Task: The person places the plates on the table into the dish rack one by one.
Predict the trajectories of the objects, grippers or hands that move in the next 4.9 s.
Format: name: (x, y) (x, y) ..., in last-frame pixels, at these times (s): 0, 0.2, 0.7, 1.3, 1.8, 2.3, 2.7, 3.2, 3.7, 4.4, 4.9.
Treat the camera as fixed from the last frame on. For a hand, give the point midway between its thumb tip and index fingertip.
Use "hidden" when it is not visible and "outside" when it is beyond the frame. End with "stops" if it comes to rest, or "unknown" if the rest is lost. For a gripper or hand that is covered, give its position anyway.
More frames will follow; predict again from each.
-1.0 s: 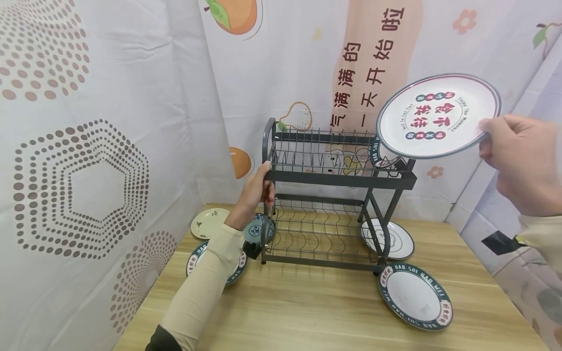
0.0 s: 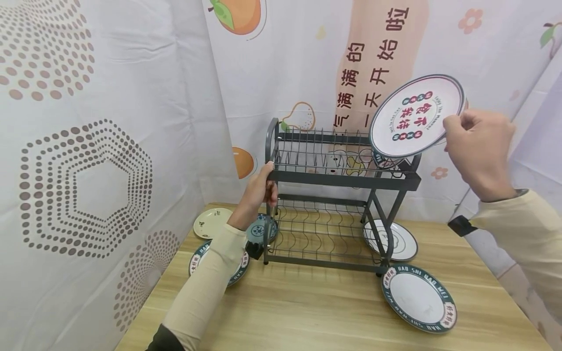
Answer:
white plate with red Chinese characters: (417, 115) (411, 117) (399, 124) (384, 130) (383, 131) (386, 132) stops
right hand: (457, 127) (450, 127) (430, 133) (407, 137) (407, 141) (407, 146) (406, 148) (424, 160) (441, 179) (446, 216) (445, 239)

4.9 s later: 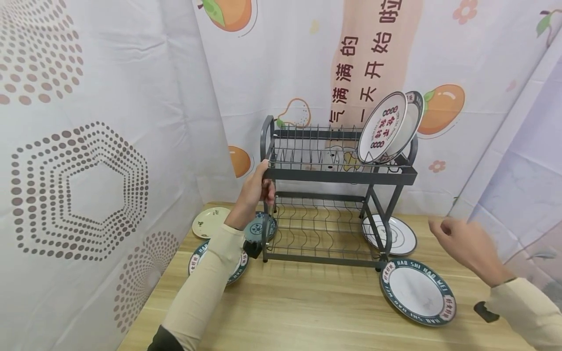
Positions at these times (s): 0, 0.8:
right hand: (443, 233) (442, 265)

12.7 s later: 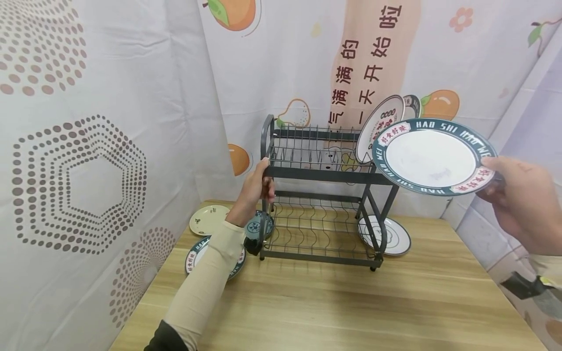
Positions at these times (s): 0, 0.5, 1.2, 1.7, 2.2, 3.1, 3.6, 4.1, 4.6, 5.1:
white plate with teal lettered rim: hidden hidden (407, 126) (399, 121) (391, 119) (382, 119) (368, 125) (364, 127) stops

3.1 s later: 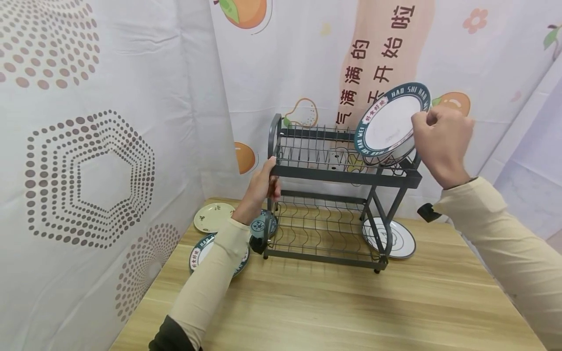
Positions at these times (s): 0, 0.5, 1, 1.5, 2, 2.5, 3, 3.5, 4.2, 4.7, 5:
white plate with teal lettered rim: (392, 121) (378, 126) stops
right hand: (430, 123) (407, 127) (399, 130) (397, 132) (397, 137) (400, 141) (412, 154) (427, 165) (442, 182) (445, 197) (442, 207)

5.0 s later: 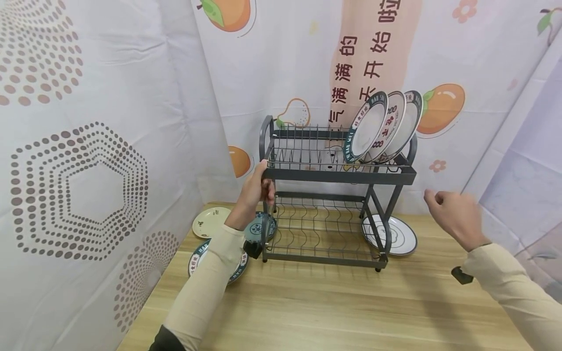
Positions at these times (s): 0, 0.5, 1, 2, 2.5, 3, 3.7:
white plate with thin dark rings: (390, 235) (390, 235) (390, 235) (390, 235) (390, 234) (395, 233) (402, 230)
right hand: (439, 202) (435, 220) (430, 234) (418, 252) (415, 256) unknown

